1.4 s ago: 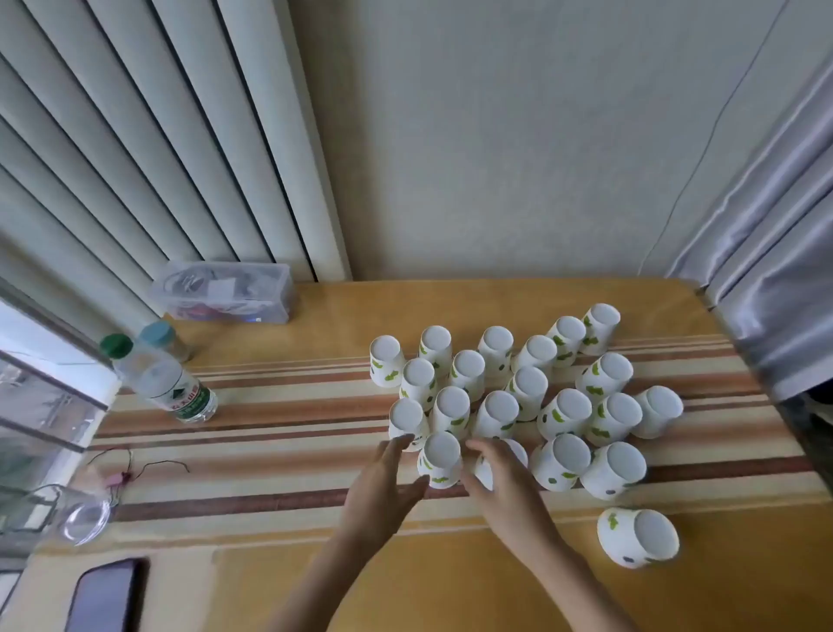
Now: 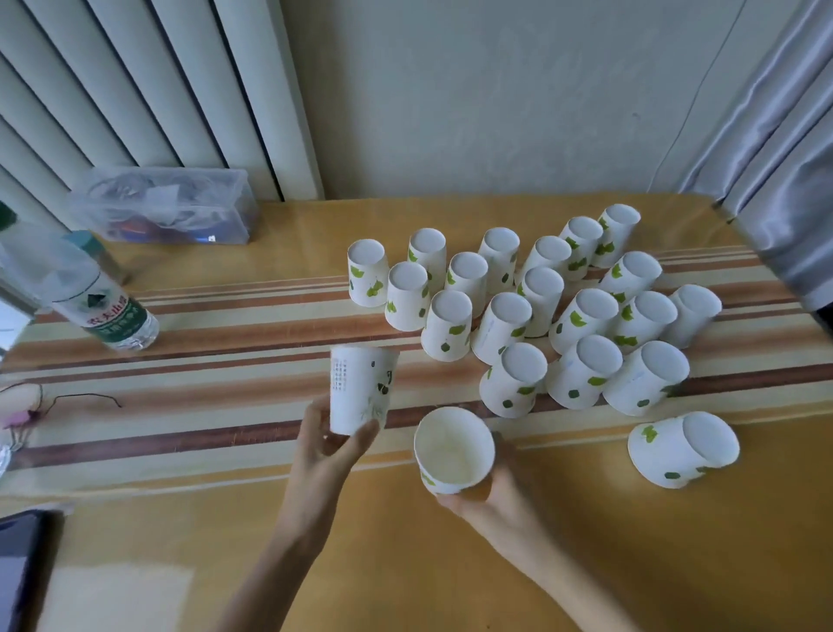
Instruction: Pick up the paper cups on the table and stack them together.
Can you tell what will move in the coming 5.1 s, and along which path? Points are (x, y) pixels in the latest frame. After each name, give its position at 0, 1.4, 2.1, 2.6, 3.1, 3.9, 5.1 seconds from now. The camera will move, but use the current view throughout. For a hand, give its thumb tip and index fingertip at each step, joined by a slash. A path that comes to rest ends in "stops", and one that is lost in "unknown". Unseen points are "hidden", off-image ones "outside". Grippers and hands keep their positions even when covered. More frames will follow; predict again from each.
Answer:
white paper cup with green leaves: (362, 388) (448, 471) (450, 495) stops
white paper cup with green leaves: (513, 379) (513, 404) (446, 465) (456, 459) (456, 459) hidden hidden
white paper cup with green leaves: (446, 324) (446, 324) (446, 324) (444, 327) (403, 357) (325, 491) (461, 470)
white paper cup with green leaves: (501, 327) (501, 327) (501, 327) (499, 327) (507, 363) (447, 491) hidden
left hand: (376, 431)/(360, 393) (464, 500)/(441, 450) (460, 541)/(442, 456) (464, 354)/(425, 321) (424, 386)/(389, 343) (318, 504)/(288, 432) (420, 403)/(417, 381)
right hand: (434, 493)/(453, 443) (506, 453)/(536, 383) (431, 486)/(420, 422) (479, 345)/(522, 324) (499, 382)/(540, 329) (417, 503)/(427, 415) (545, 385)/(597, 369)

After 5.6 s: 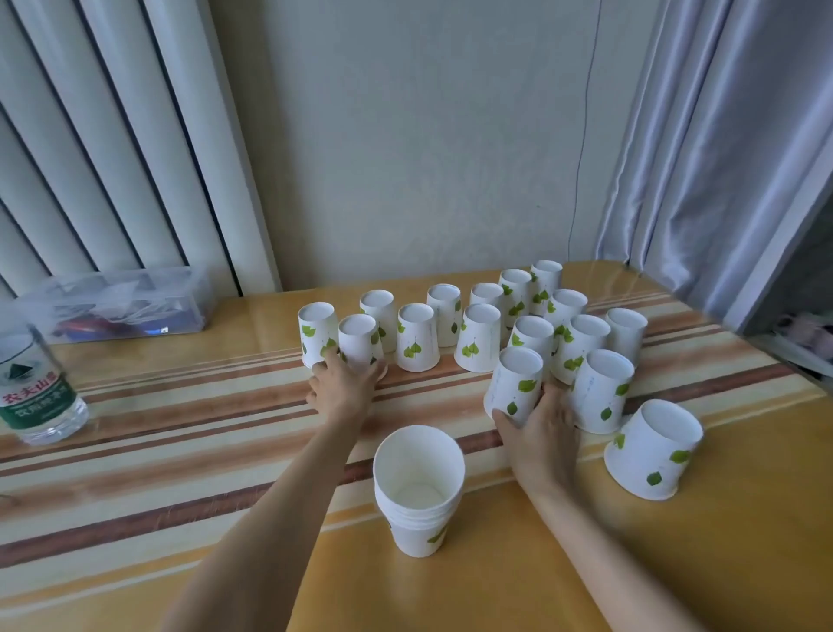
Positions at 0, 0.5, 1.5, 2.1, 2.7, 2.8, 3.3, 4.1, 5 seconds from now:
white paper cup with green leaves: (419, 532) (419, 532) (419, 532) (367, 507) (322, 509) stops
white paper cup with green leaves: (514, 384) (477, 366) (420, 479) hidden hidden hidden hidden hidden hidden
white paper cup with green leaves: (359, 343) (295, 373) (396, 432) (373, 429) (308, 442) (308, 442) (308, 442) hidden hidden
white paper cup with green leaves: (318, 334) (318, 334) (318, 334) (318, 334) (318, 334) (318, 334) (317, 330) (146, 451) (183, 384)
white paper cup with green leaves: (416, 336) (416, 336) (416, 336) (416, 336) (414, 338) (416, 336) (415, 335) (288, 398) (306, 431)
left hand: (383, 358)/(337, 354) (309, 386)/(271, 363) (432, 419)/(400, 347) (407, 459)/(384, 377) (272, 341)/(262, 331) (302, 360)/(275, 340) (337, 347)/(301, 338) (130, 449)/(111, 410) (166, 346)/(158, 293)
right hand: (497, 413)/(539, 388) (506, 362)/(517, 335) (501, 443)/(496, 406) (471, 466)/(467, 437) (407, 365)/(430, 340) (397, 360)/(433, 330) (399, 359)/(435, 335) (266, 393)/(290, 319) (334, 461)/(366, 383)

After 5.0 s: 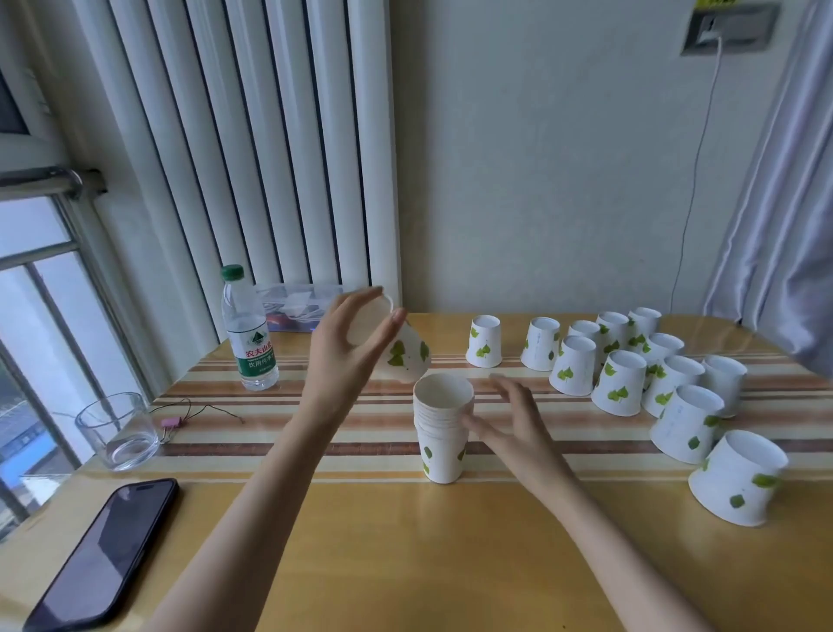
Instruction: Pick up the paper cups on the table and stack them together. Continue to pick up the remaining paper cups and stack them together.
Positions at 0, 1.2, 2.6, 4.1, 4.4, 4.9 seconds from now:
white paper cup with green leaves: (389, 341) (435, 394) hidden hidden hidden hidden
white paper cup with green leaves: (738, 477) (736, 474) (539, 388) hidden hidden hidden
white paper cup with green leaves: (687, 422) (687, 422) (464, 400) (453, 390) stops
left hand: (402, 312)/(387, 287) (642, 490)/(626, 449) (470, 412)/(436, 381) (491, 403)/(470, 358) (502, 399)/(475, 347) (576, 420)/(545, 382)
right hand: (463, 416)/(487, 370) (702, 501)/(791, 476) (553, 379)/(566, 352) (546, 416)/(537, 416) (563, 423)/(555, 423) (662, 413)/(691, 408)

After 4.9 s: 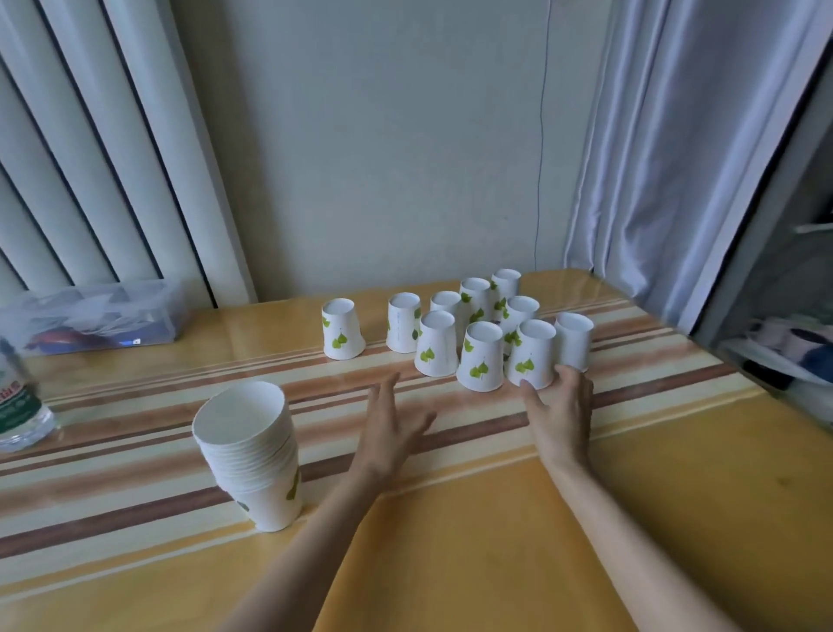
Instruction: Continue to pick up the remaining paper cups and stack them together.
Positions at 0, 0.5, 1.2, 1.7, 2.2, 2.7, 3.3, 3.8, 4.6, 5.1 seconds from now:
white paper cup with green leaves: (436, 343) (436, 338) (381, 407) (162, 401) (240, 425) hidden hidden hidden hidden hidden
white paper cup with green leaves: (532, 353) (532, 350) (472, 367) (340, 362) (372, 378) (236, 375) (243, 410) (237, 406) stops
white paper cup with green leaves: (482, 356) (482, 356) (482, 356) (482, 356) (482, 356) (482, 356) (482, 356) (482, 356) (482, 347) (460, 374)
plain white paper cup: (571, 343) (571, 343) (571, 343) (571, 343) (571, 343) (571, 343) (571, 343) (571, 343) (569, 341) (523, 344)
left hand: (434, 412)/(401, 372) (451, 353)/(414, 342) (390, 406)/(337, 367) (186, 373)/(150, 316) (297, 439)/(272, 363) (256, 484)/(240, 423) (243, 481)/(210, 428) (439, 497)/(425, 453) (501, 365)/(466, 355) (470, 381)/(424, 351)
right hand: (519, 386)/(546, 375) (513, 371)/(549, 363) (482, 367)/(505, 347) (349, 355)/(385, 309) (374, 368)/(403, 332) (198, 347)/(224, 306) (211, 400)/(229, 366) (501, 421)/(500, 408) (545, 357)/(587, 349) (520, 351)/(554, 346)

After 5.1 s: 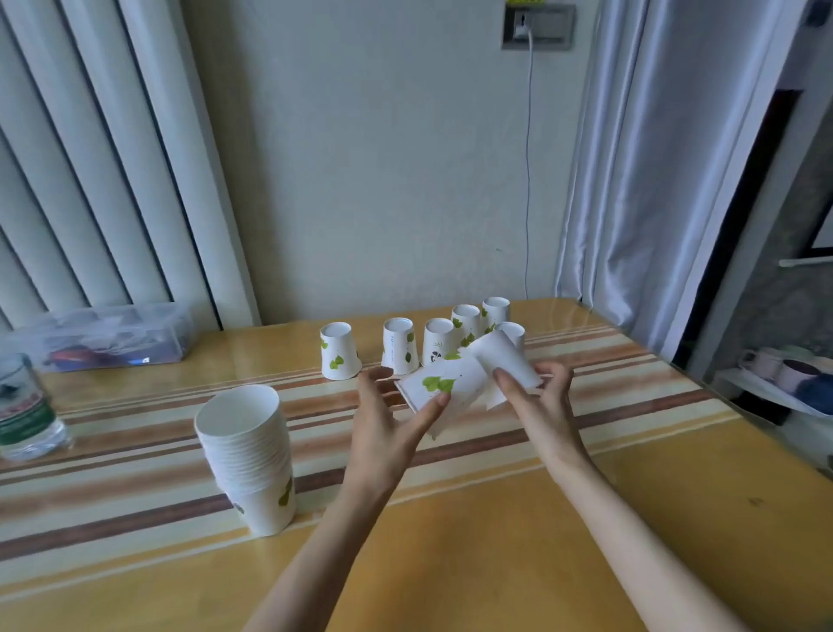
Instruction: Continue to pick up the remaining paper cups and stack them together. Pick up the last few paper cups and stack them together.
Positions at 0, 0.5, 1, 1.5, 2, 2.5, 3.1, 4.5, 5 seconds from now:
white paper cup with green leaves: (440, 390) (219, 355) (245, 414) hidden hidden hidden hidden hidden hidden
plain white paper cup: (502, 365) (394, 368) (360, 388) (234, 385) (228, 415) (234, 409) (234, 409) hidden hidden
white paper cup with green leaves: (400, 344) (400, 344) (400, 344) (400, 344) (400, 344) (400, 344) (400, 344) (295, 314) (235, 390)
white paper cup with green leaves: (510, 337) (510, 337) (510, 337) (510, 337) (510, 337) (510, 337) (510, 337) (423, 336) (358, 365)
left hand: (449, 396)/(409, 368) (249, 333)/(228, 278) (282, 433)/(288, 372) (235, 472)/(233, 428) (235, 472)/(231, 433) (243, 546)/(246, 519) (432, 368)/(393, 344) (299, 301)/(249, 288) (279, 383)/(274, 353)
right hand: (499, 371)/(532, 367) (403, 336)/(401, 327) (367, 351)/(377, 338) (201, 347)/(219, 327) (184, 424)/(192, 387) (344, 418)/(341, 400) (499, 373)/(537, 351) (437, 327)/(458, 317) (376, 337)/(388, 321)

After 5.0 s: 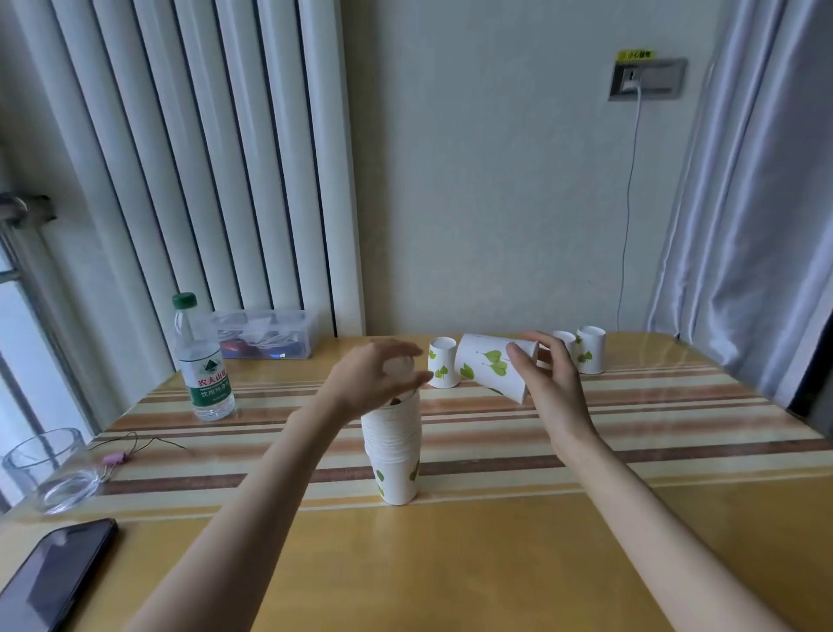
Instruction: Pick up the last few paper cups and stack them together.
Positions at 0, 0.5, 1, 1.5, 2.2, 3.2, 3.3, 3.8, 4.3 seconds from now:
white paper cup with green leaves: (396, 481) (396, 481) (398, 482) (367, 442) stops
white paper cup with green leaves: (496, 366) (441, 335) (386, 380) (365, 354) (362, 351) (362, 351) (362, 351) (362, 351) hidden
white paper cup with green leaves: (442, 362) (442, 362) (442, 362) (442, 362) (442, 362) (459, 370) (464, 373) (390, 303) (366, 357)
white paper cup with panda print: (533, 364) (533, 364) (533, 364) (533, 364) (533, 364) (527, 363) (528, 360) (491, 325) (465, 358)
left hand: (434, 374)/(422, 353) (400, 425)/(353, 372) (398, 442)/(387, 406) (371, 408)/(358, 383) (481, 438)/(454, 397) (481, 371)/(442, 368) (482, 376)/(444, 373) (386, 277)/(373, 257) (400, 352)/(393, 325)
right hand: (511, 345)/(518, 334) (454, 301)/(459, 283) (365, 375)/(359, 361) (482, 408)/(475, 405) (524, 412)/(533, 402) (526, 366)/(552, 360) (531, 362)/(553, 361) (505, 315)/(521, 306) (476, 333)/(482, 323)

